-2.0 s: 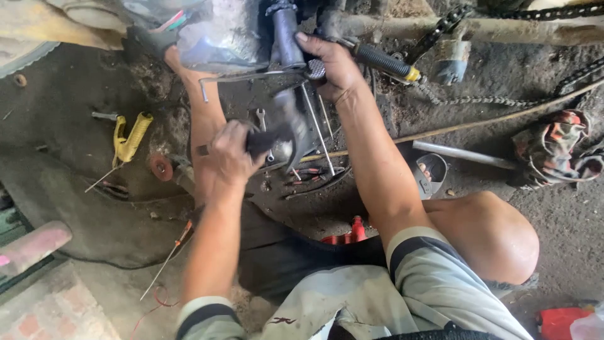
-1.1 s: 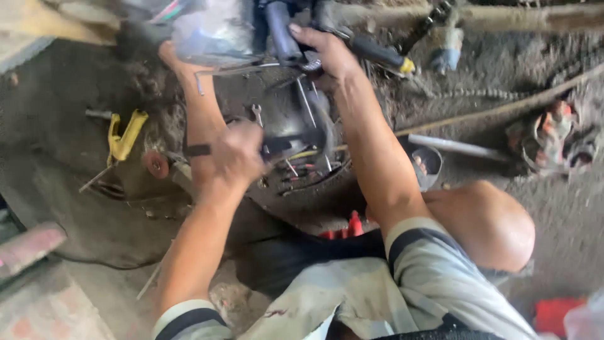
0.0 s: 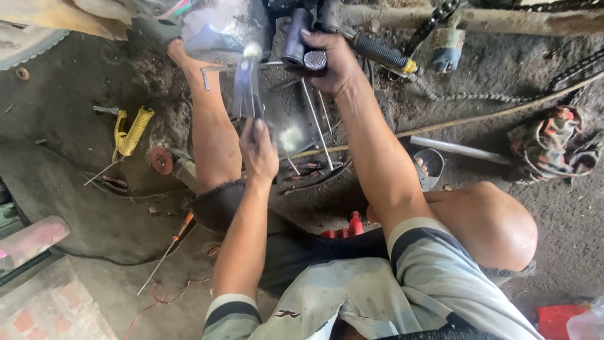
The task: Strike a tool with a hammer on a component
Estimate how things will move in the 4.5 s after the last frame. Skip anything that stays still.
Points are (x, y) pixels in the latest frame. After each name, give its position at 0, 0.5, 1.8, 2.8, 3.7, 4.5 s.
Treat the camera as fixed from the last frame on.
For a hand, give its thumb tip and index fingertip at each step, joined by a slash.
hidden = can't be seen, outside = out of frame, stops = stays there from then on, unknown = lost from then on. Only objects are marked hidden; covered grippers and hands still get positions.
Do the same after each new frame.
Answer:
claw hammer with black handle: (250, 102) (269, 99) (262, 74) (286, 121) (291, 172) (293, 163)
dark metal driver tube: (296, 38) (297, 36) (297, 37) (291, 37) (310, 46) (292, 35)
left hand: (257, 124)/(274, 131) (274, 126)/(289, 127) (272, 105)/(283, 113) (280, 121)/(269, 120) (275, 171)/(282, 166) (291, 144)/(279, 146)
right hand: (301, 35)/(294, 35) (305, 29)/(281, 25) (305, 32)/(280, 33) (304, 28)/(275, 26) (321, 34)/(310, 27) (308, 29)/(274, 26)

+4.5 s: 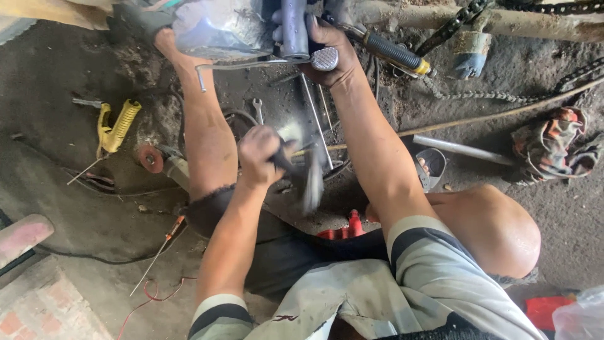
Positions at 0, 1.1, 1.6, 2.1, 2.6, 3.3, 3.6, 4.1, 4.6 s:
claw hammer with black handle: (294, 170) (280, 174) (284, 171) (298, 168) (294, 117) (296, 182) (286, 174) (288, 159) (289, 128)
dark metal driver tube: (294, 32) (306, 45) (297, 35) (294, 27) (302, 42) (307, 44) (303, 30) (293, 30) (295, 29)
left hand: (293, 150)/(279, 151) (283, 160)/(275, 172) (282, 155)/(275, 168) (294, 126)/(277, 138) (286, 114)/(278, 118) (298, 183)/(283, 177) (285, 156)/(274, 170) (282, 144)/(275, 154) (280, 113)/(270, 103)
right hand: (313, 26)/(274, 21) (320, 30)/(310, 25) (312, 40)/(274, 21) (311, 28)/(276, 20) (312, 37)/(287, 33) (318, 32)/(312, 24) (314, 30)/(305, 24) (310, 28)/(274, 20) (315, 26)/(276, 21)

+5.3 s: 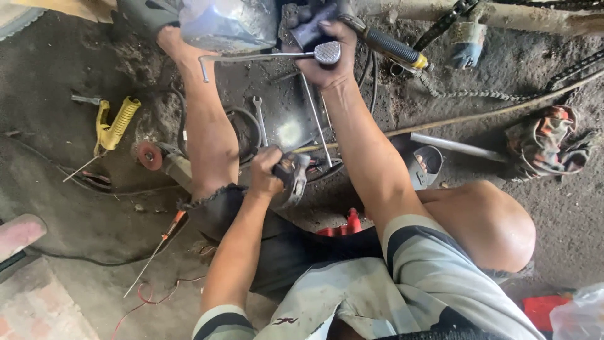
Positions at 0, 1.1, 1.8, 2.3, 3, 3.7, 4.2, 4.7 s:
claw hammer with black handle: (289, 177) (300, 149) (292, 124) (301, 170) (294, 163) (298, 137) (298, 163) (286, 166)
dark metal driver tube: (312, 29) (301, 26) (295, 25) (314, 34) (298, 28) (299, 31) (298, 32) (315, 28)
left hand: (294, 163)/(281, 168) (295, 129)/(281, 138) (285, 109)/(274, 125) (299, 166)/(286, 163) (293, 169)/(283, 157) (285, 121)/(274, 115) (296, 138)/(284, 153) (281, 167)/(275, 168)
right hand: (324, 27)/(318, 10) (317, 13)/(283, 11) (315, 27)/(290, 26) (326, 30)/(315, 28) (314, 20)/(294, 9) (317, 19)/(279, 15) (308, 23)/(286, 13) (334, 25)/(308, 13)

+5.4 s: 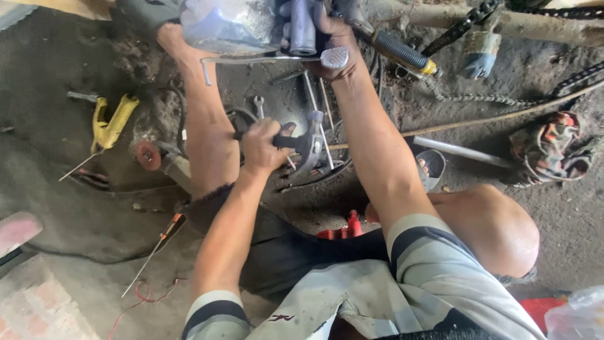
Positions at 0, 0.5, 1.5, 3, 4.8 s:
claw hammer with black handle: (296, 144) (292, 101) (291, 172) (287, 175) (301, 115)
dark metal driver tube: (302, 27) (295, 31) (309, 33) (311, 38) (309, 38)
left hand: (298, 138)/(281, 139) (277, 108)/(270, 95) (295, 164)/(285, 168) (292, 147)/(290, 155) (282, 107)/(275, 110)
right hand: (318, 16)/(286, 9) (316, 20)/(287, 15) (327, 31)/(313, 12) (319, 24)/(306, 18) (324, 13)/(290, 16)

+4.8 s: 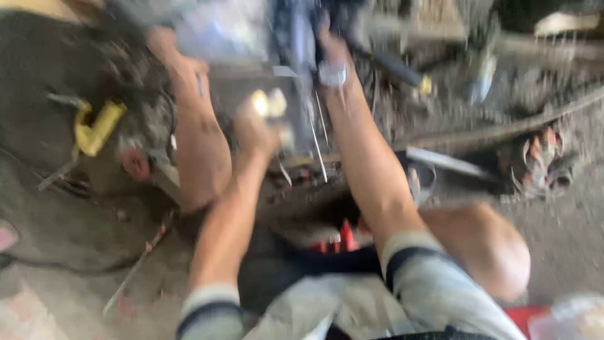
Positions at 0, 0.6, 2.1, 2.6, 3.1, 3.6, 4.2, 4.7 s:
claw hammer with black handle: (293, 118) (278, 191) (292, 119) (296, 189) (299, 182) (292, 179) (285, 95) (285, 171)
dark metal driver tube: (300, 40) (307, 41) (301, 37) (305, 36) (317, 33) (299, 41) (295, 27) (297, 38)
left hand: (273, 110)/(265, 113) (286, 173)/(282, 183) (281, 113)/(270, 107) (295, 169)/(281, 179) (300, 180)/(285, 174) (294, 182)/(279, 169) (273, 96)/(264, 100) (277, 144)/(275, 157)
right hand: (316, 14)/(280, 16) (325, 28)/(307, 21) (316, 18)/(292, 23) (323, 19)/(304, 19) (342, 30)/(314, 18) (316, 39)/(284, 26) (316, 21)/(279, 17) (313, 32)/(288, 21)

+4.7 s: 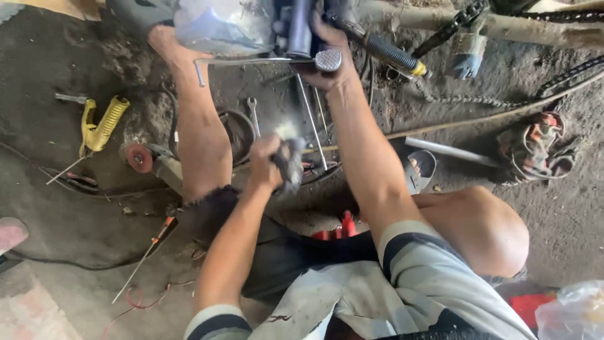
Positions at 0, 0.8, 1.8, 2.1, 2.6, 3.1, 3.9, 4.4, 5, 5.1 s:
claw hammer with black handle: (287, 163) (287, 169) (288, 96) (291, 94) (291, 186) (287, 171) (294, 177) (287, 91) (287, 178) (285, 182)
dark metal driver tube: (299, 31) (319, 28) (296, 27) (297, 19) (315, 31) (307, 32) (301, 32) (298, 26) (311, 33) (313, 34)
left hand: (280, 137)/(278, 150) (285, 160)/(277, 167) (277, 93)/(270, 109) (281, 91)/(272, 104) (289, 189)/(276, 176) (289, 173)/(276, 168) (294, 158)/(279, 163) (275, 87)/(268, 98) (282, 158)/(277, 167) (285, 164)/(281, 170)
right hand: (314, 25)/(291, 15) (335, 22)/(312, 24) (315, 13)/(279, 18) (314, 12)/(279, 17) (335, 20)/(311, 8) (323, 21)/(299, 25) (317, 19)/(284, 18) (318, 17)/(280, 23) (330, 27)/(307, 22) (335, 27)/(305, 19)

